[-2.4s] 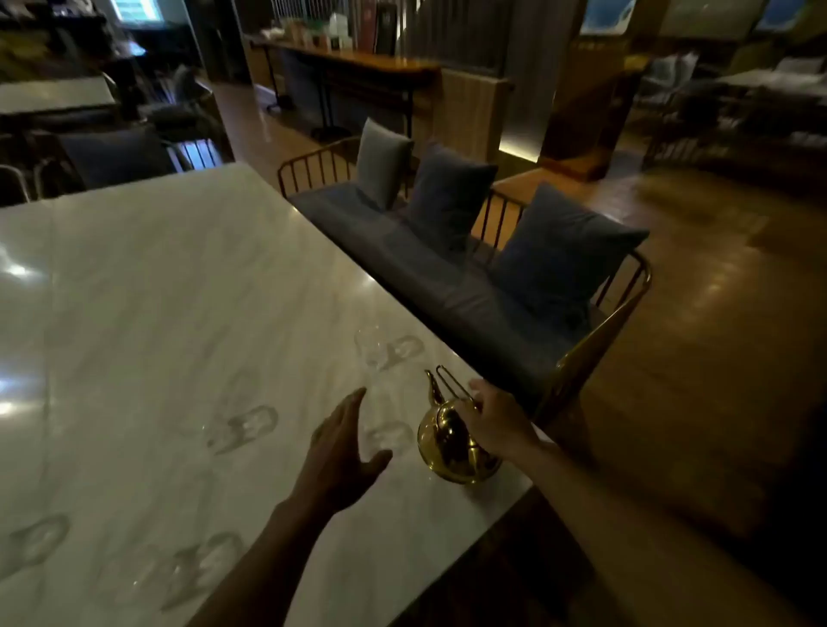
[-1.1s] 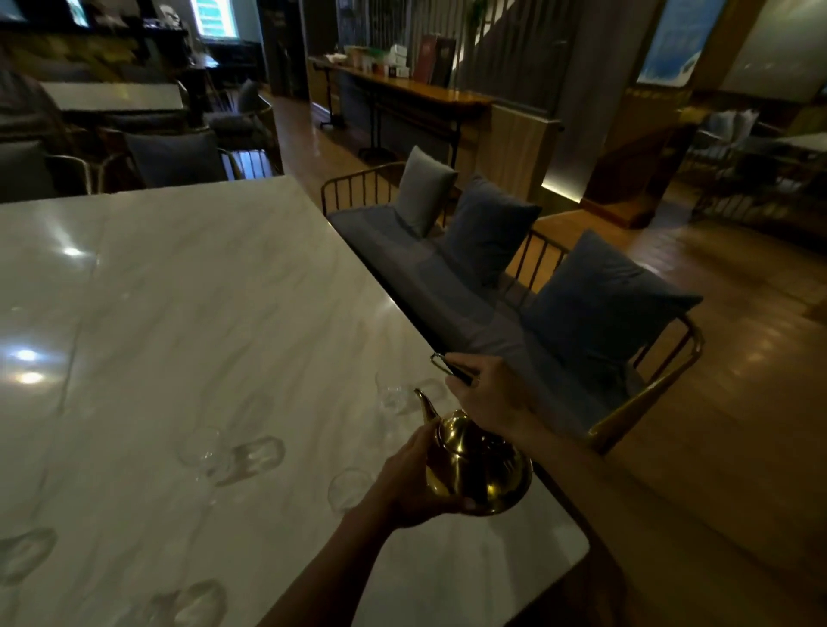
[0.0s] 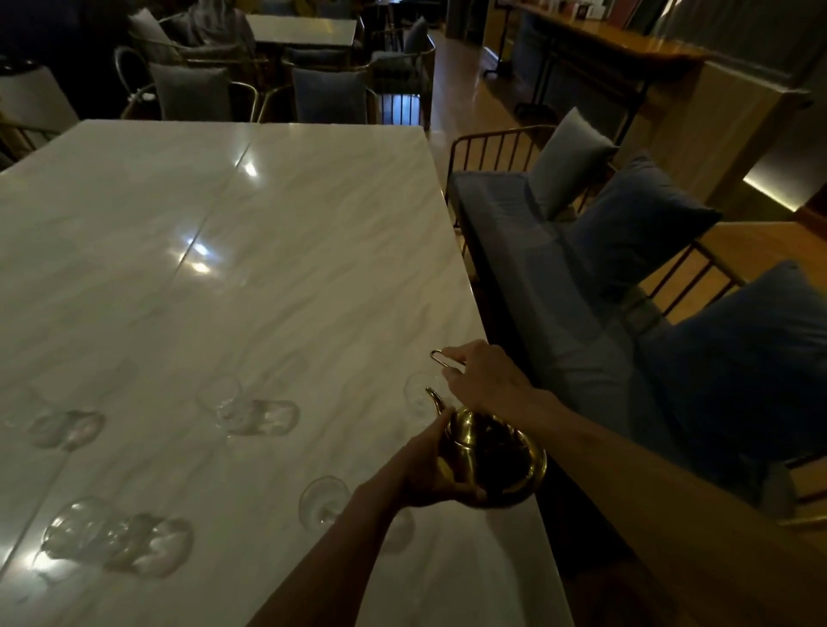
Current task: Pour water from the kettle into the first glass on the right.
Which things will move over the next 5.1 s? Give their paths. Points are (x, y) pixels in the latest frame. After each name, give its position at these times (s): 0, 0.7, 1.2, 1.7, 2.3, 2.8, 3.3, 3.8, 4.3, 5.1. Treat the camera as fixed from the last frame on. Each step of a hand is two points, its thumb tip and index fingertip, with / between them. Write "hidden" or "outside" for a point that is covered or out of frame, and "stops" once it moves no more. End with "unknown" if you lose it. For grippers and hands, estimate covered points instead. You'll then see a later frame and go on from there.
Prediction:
golden kettle: (490, 454) (504, 453) (514, 448) (513, 451) (512, 452) (506, 462) (468, 545) outside (420, 624) (414, 619)
left hand: (488, 492)/(456, 400) (495, 489)/(470, 403) (512, 488)/(478, 402) (507, 491)/(479, 406) (503, 490)/(472, 406) (491, 492)/(483, 408) (467, 587)/(433, 465) outside/(385, 574) outside/(358, 546) outside/(366, 550)
right hand: (444, 366)/(443, 341) (454, 367)/(450, 345) (461, 368)/(454, 344) (459, 371)/(453, 350) (457, 372)/(454, 347) (462, 370)/(460, 341) (412, 440)/(406, 399) (339, 529)/(331, 483) (323, 522)/(328, 477) (310, 520)/(309, 475)

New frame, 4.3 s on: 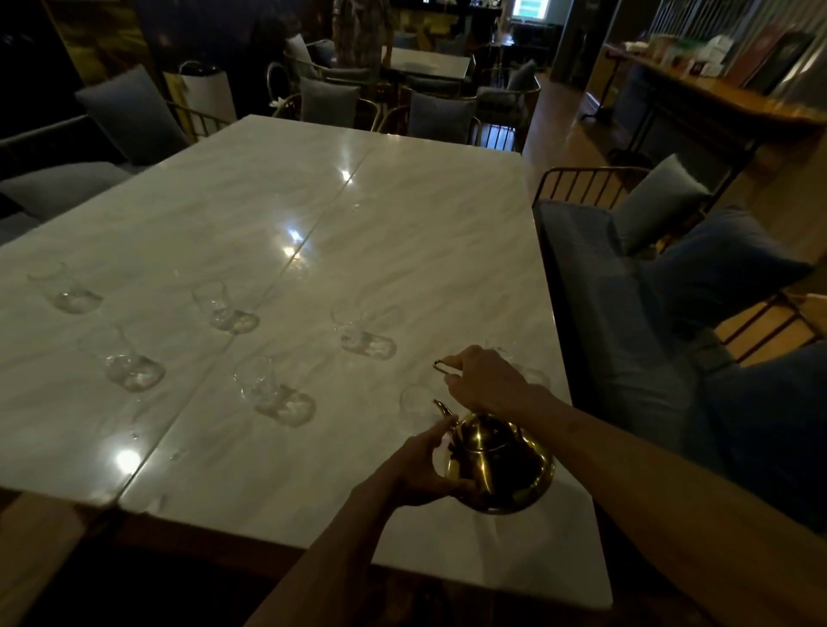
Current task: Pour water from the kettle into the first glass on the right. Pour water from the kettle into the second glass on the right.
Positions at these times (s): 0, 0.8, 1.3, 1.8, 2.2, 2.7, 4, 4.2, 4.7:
golden kettle: (498, 459) (495, 452) (499, 454) (503, 455) (502, 461) (492, 466) (390, 326) (389, 326) (393, 318)
left hand: (475, 486)/(455, 411) (478, 476)/(464, 408) (483, 479)/(464, 409) (484, 480)/(469, 409) (482, 485)/(472, 414) (467, 486)/(466, 412) (386, 347)/(370, 301) (383, 343)/(370, 304) (384, 333)/(370, 302)
right hand: (445, 374)/(446, 355) (436, 372)/(433, 352) (436, 374)/(437, 354) (438, 374)/(436, 358) (442, 377)/(441, 357) (452, 372)/(449, 350) (345, 266)/(344, 247) (342, 273)/(341, 257) (342, 272)/(344, 262)

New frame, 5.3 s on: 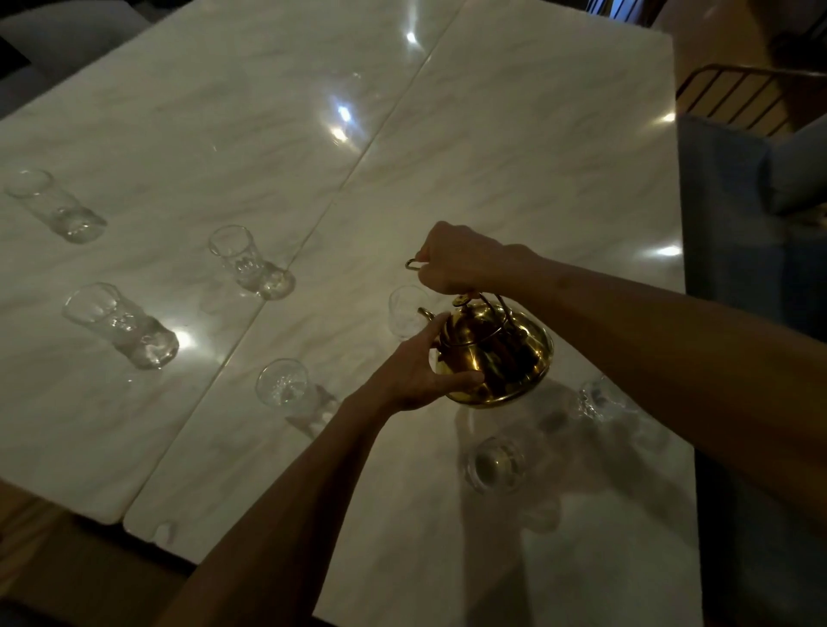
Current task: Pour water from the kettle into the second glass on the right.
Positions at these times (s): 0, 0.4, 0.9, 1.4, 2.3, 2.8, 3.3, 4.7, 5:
golden kettle: (492, 349) (491, 350) (491, 355) (490, 357) (444, 390) (359, 446) (293, 511) (206, 520) (206, 514)
left hand: (480, 374)/(448, 311) (475, 373)/(450, 309) (475, 376)/(448, 312) (472, 378)/(449, 313) (426, 412)/(437, 334) (345, 468)/(383, 374) (277, 537)/(326, 419) (178, 532)/(257, 436) (178, 528)/(255, 436)
right hand: (424, 271)/(423, 262) (420, 267)/(420, 259) (424, 270)/(424, 262) (428, 268)/(428, 257) (425, 286)/(437, 258) (352, 329)/(378, 297) (261, 379)/(286, 345) (196, 372)/(232, 343) (200, 368)/(232, 340)

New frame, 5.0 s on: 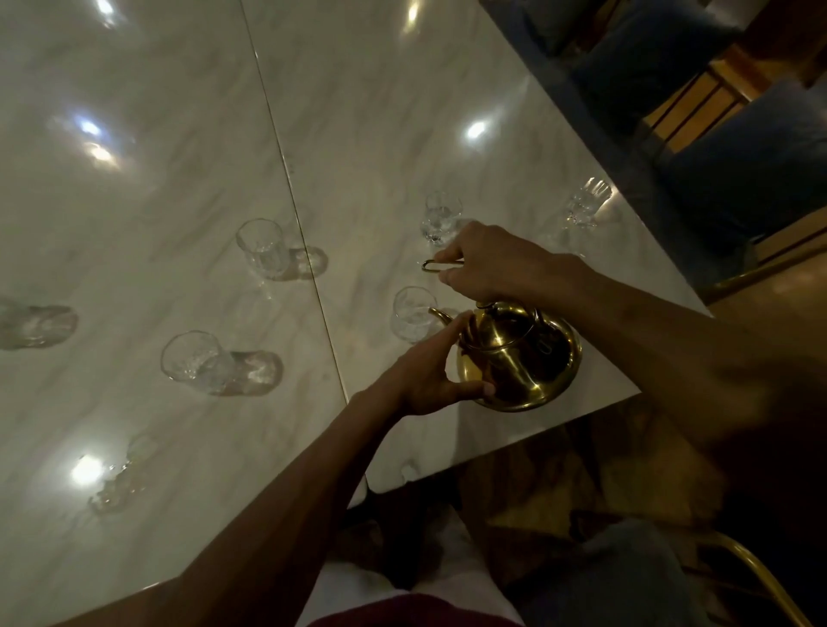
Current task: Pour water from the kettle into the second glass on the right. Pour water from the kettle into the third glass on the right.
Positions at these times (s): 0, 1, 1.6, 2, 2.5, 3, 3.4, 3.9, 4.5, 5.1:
golden kettle: (517, 354) (523, 355) (527, 357) (464, 314) (322, 266) (297, 247) stops
left hand: (495, 386)/(481, 311) (493, 388)/(475, 313) (505, 392)/(471, 301) (459, 376)/(415, 253) (325, 316)/(289, 209) (300, 296)/(269, 211) (295, 290)/(267, 209) (300, 292)/(270, 209) stops
right hand: (443, 270)/(430, 251) (444, 271)/(431, 250) (469, 251)/(458, 224) (390, 194)/(384, 151) (240, 148)/(256, 131) (214, 158)/(228, 156) (215, 165)/(230, 162) (226, 166)/(241, 163) (226, 165)/(243, 163) (219, 156)/(233, 155)

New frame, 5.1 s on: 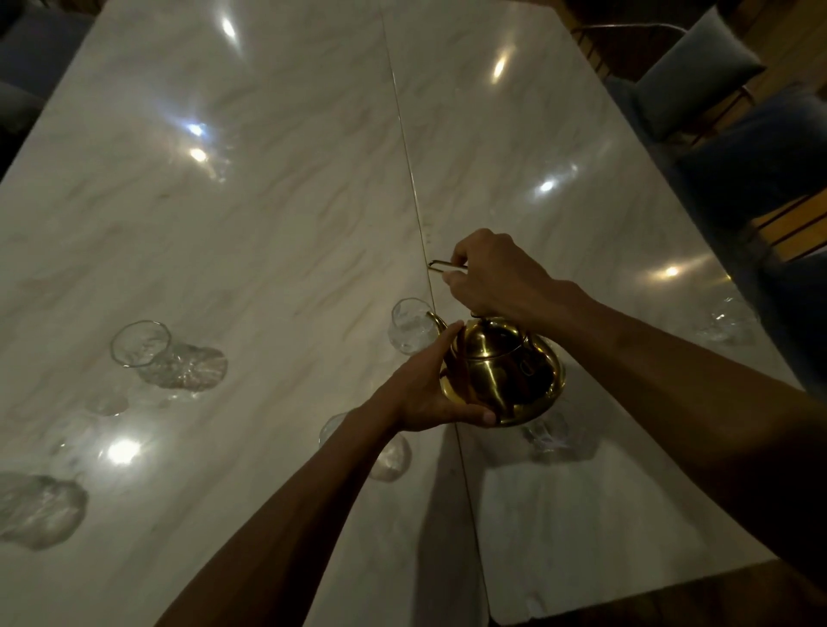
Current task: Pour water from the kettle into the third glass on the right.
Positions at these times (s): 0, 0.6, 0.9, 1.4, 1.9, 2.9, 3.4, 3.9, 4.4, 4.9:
golden kettle: (501, 370) (516, 422) (535, 487) (487, 545) (440, 559) (415, 584) (420, 585) (420, 598) (430, 599) (435, 616)
left hand: (485, 413)/(469, 321) (510, 470)/(482, 353) (537, 543)/(483, 404) (487, 606)/(441, 466) outside/(409, 477) outside/(393, 503) outside/(391, 502) outside/(389, 516) outside/(400, 503) outside/(396, 500)
right hand: (446, 271)/(452, 268) (486, 315)/(492, 295) (479, 383)/(479, 343) (392, 451)/(395, 416) (342, 447)/(358, 429) (324, 451)/(342, 441) (322, 452)/(340, 433) (320, 459)/(340, 436) (340, 470)/(351, 456) (337, 493)/(349, 436)

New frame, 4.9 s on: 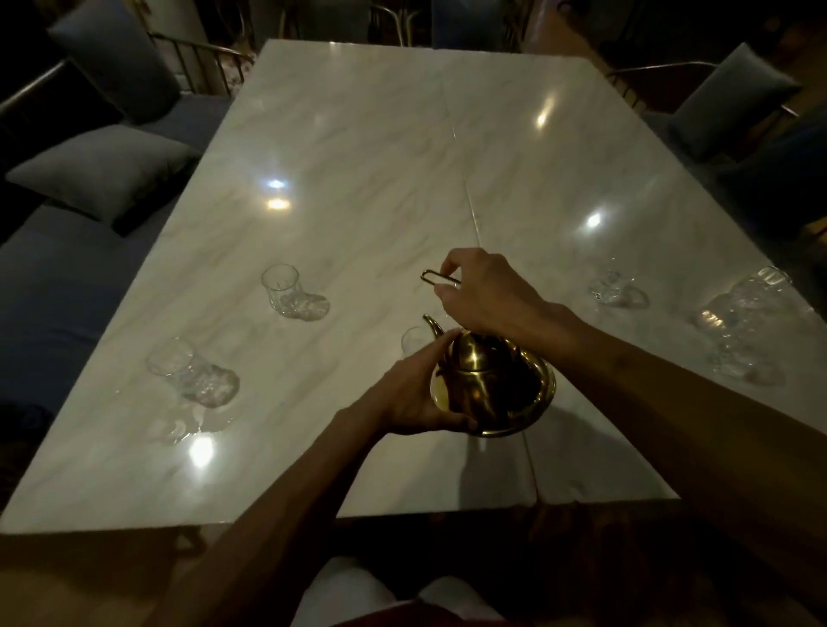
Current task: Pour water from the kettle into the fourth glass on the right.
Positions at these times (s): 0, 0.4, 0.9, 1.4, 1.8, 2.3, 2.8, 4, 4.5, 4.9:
golden kettle: (492, 381) (428, 339) (331, 298) (299, 279) (298, 277) (305, 276) (303, 274) (294, 269) (285, 281) (267, 300)
left hand: (478, 420)/(465, 325) (418, 378)/(402, 286) (321, 336)/(318, 263) (291, 312)/(291, 254) (287, 308)/(285, 254) (290, 305)/(290, 255) (285, 303)/(284, 255) (282, 305)/(274, 251) (282, 317)/(275, 253) (274, 338)/(240, 270)
right hand: (434, 283)/(439, 265) (361, 243)/(366, 221) (267, 218)/(278, 211) (243, 216)/(254, 216) (246, 222)/(256, 223) (251, 224)/(262, 223) (246, 226)/(259, 224) (235, 217)/(247, 216) (225, 209)/(237, 199) (195, 242)/(198, 217)

